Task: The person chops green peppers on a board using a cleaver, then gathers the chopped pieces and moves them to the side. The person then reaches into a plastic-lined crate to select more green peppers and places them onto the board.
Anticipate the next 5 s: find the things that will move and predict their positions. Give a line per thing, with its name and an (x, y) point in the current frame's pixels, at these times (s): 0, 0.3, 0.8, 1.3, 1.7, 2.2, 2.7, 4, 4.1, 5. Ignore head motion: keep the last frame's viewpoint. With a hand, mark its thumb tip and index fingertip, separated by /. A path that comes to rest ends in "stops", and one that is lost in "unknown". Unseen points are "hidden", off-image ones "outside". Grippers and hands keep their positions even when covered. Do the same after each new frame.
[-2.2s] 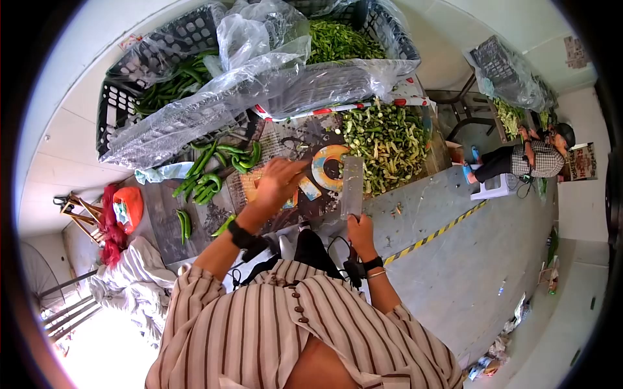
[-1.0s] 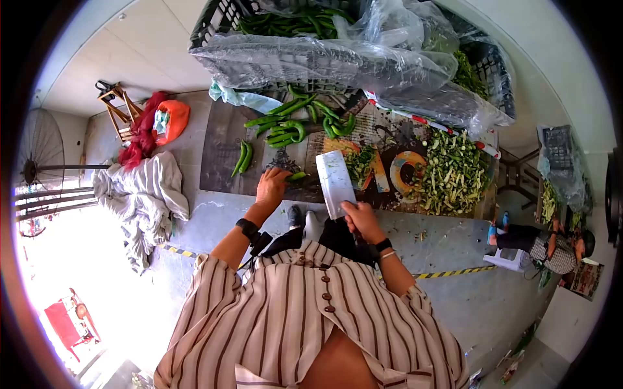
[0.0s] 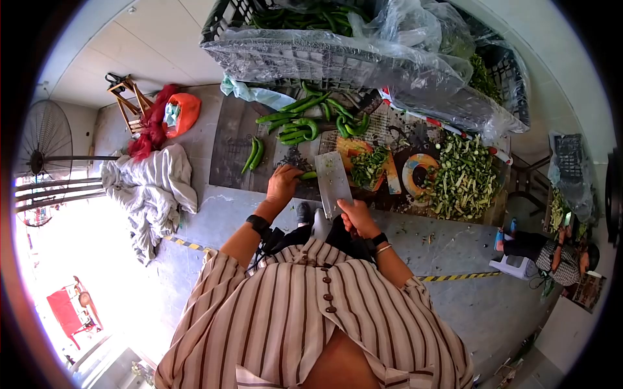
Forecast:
steel cleaver: (333, 183) (332, 185) (328, 181) (326, 183) (325, 181) (325, 184) (324, 184) (318, 184) (317, 182) (307, 189)
left hand: (296, 181)/(301, 172) (296, 181)/(301, 173) (297, 180)/(301, 172) (297, 180)/(300, 172) (292, 180)/(295, 170) (288, 179)/(288, 175) (296, 179)/(292, 174) (294, 178)/(292, 175) (293, 178)/(292, 174) (285, 180)/(284, 176)
right hand: (340, 200)/(341, 209) (337, 203)/(339, 211) (334, 200)/(334, 208) (332, 202)/(334, 211) (331, 200)/(335, 210) (330, 202)/(335, 212) (330, 203)/(334, 213) (323, 203)/(327, 212) (323, 201)/(326, 211) (314, 207)/(320, 218)

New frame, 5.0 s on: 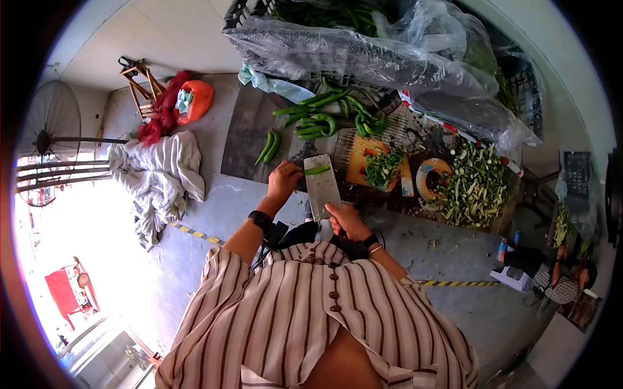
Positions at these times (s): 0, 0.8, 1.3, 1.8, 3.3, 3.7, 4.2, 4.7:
steel cleaver: (321, 185) (344, 172) (363, 177) (358, 177) (346, 171) (352, 169) stops
short green pepper: (316, 170) (316, 166) (313, 182) (326, 179) (330, 179) stops
left hand: (300, 174)/(299, 171) (298, 175)/(299, 170) (314, 171)/(330, 165) (315, 184)/(318, 173) (317, 181)/(324, 177) (323, 179)/(324, 177) (320, 181)/(328, 175) (321, 181)/(329, 174)
right hand: (328, 204)/(332, 216) (345, 192)/(347, 204) (363, 197)/(362, 206) (359, 200)/(361, 211) (353, 199)/(357, 201) stops

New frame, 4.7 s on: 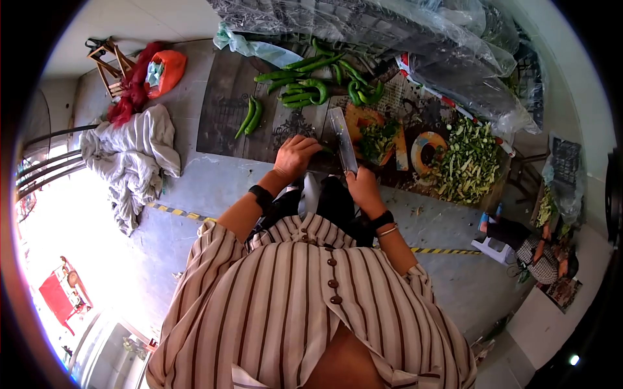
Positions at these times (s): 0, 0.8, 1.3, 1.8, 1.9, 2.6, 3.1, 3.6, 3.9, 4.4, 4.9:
steel cleaver: (344, 141) (318, 144) (319, 139) (318, 138) (318, 137) (314, 130) (308, 129) (304, 123) (307, 123) (307, 140) (302, 131)
right hand: (347, 172)/(352, 175) (341, 172)/(343, 169) (339, 167)/(343, 169) (340, 167)/(345, 169) (339, 167)/(343, 170) (332, 158)/(337, 160) (329, 155)/(333, 159) (325, 151)/(330, 156) (325, 152)/(331, 156) (327, 161)/(331, 163) (326, 155)/(330, 157)

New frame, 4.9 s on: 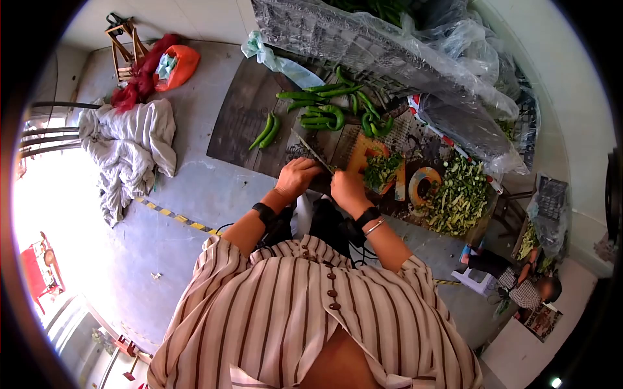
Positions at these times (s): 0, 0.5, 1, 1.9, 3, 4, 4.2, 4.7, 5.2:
steel cleaver: (314, 153) (313, 149) (311, 150) (310, 148) (310, 145) (307, 159) (301, 149) stops
right hand: (334, 178)/(338, 181) (332, 177)/(335, 180) (330, 179)/(333, 182) (328, 177)/(332, 181) (326, 175)/(331, 179) (331, 183)/(333, 187) (323, 178)/(326, 181) stops

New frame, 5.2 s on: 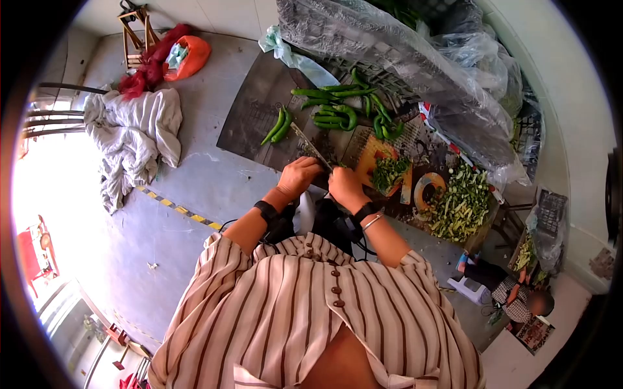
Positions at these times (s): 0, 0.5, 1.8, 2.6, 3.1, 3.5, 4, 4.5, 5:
steel cleaver: (312, 147) (310, 145) (354, 166) (341, 158) (343, 163) (343, 150) (337, 155) (341, 161) (341, 154)
left hand: (315, 173)/(322, 170) (316, 174)/(321, 170) (339, 178)/(346, 174) (338, 180)/(346, 177) (334, 178)/(342, 175) stops
right hand: (331, 176)/(333, 180) (329, 174)/(331, 178) (359, 193)/(362, 198) (354, 190)/(358, 196) (360, 193)/(364, 197) (354, 180)/(358, 186) (352, 184)/(356, 189) (357, 190)/(362, 195) (352, 184)/(358, 189)

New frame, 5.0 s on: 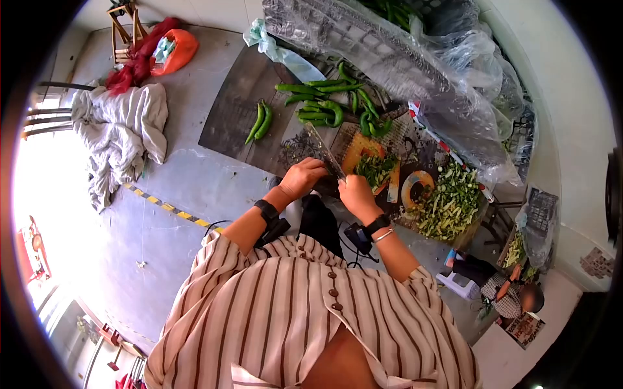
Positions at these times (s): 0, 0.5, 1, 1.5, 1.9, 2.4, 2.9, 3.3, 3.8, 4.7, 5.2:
steel cleaver: (326, 152) (320, 149) (323, 157) (326, 154) (321, 152) (353, 156) (342, 167) (388, 174) (397, 180) stops
left hand: (319, 178)/(325, 175) (317, 178)/(323, 175) (315, 175)/(321, 172) (315, 175)/(322, 172) (315, 175)/(323, 173) (307, 163)/(315, 158) (287, 162)/(293, 158) (291, 157)/(296, 153) (305, 120)/(313, 109) (288, 94)/(295, 83) (285, 116)/(284, 109)
right hand: (337, 182)/(344, 188) (332, 182)/(337, 185) (336, 188)/(343, 191) (338, 186)/(344, 189) (329, 185)/(336, 188) (353, 188)/(358, 197) (343, 199)/(344, 205) (372, 201)/(370, 211) (382, 205)/(379, 216) (389, 206)/(388, 216) (386, 205)/(384, 215)

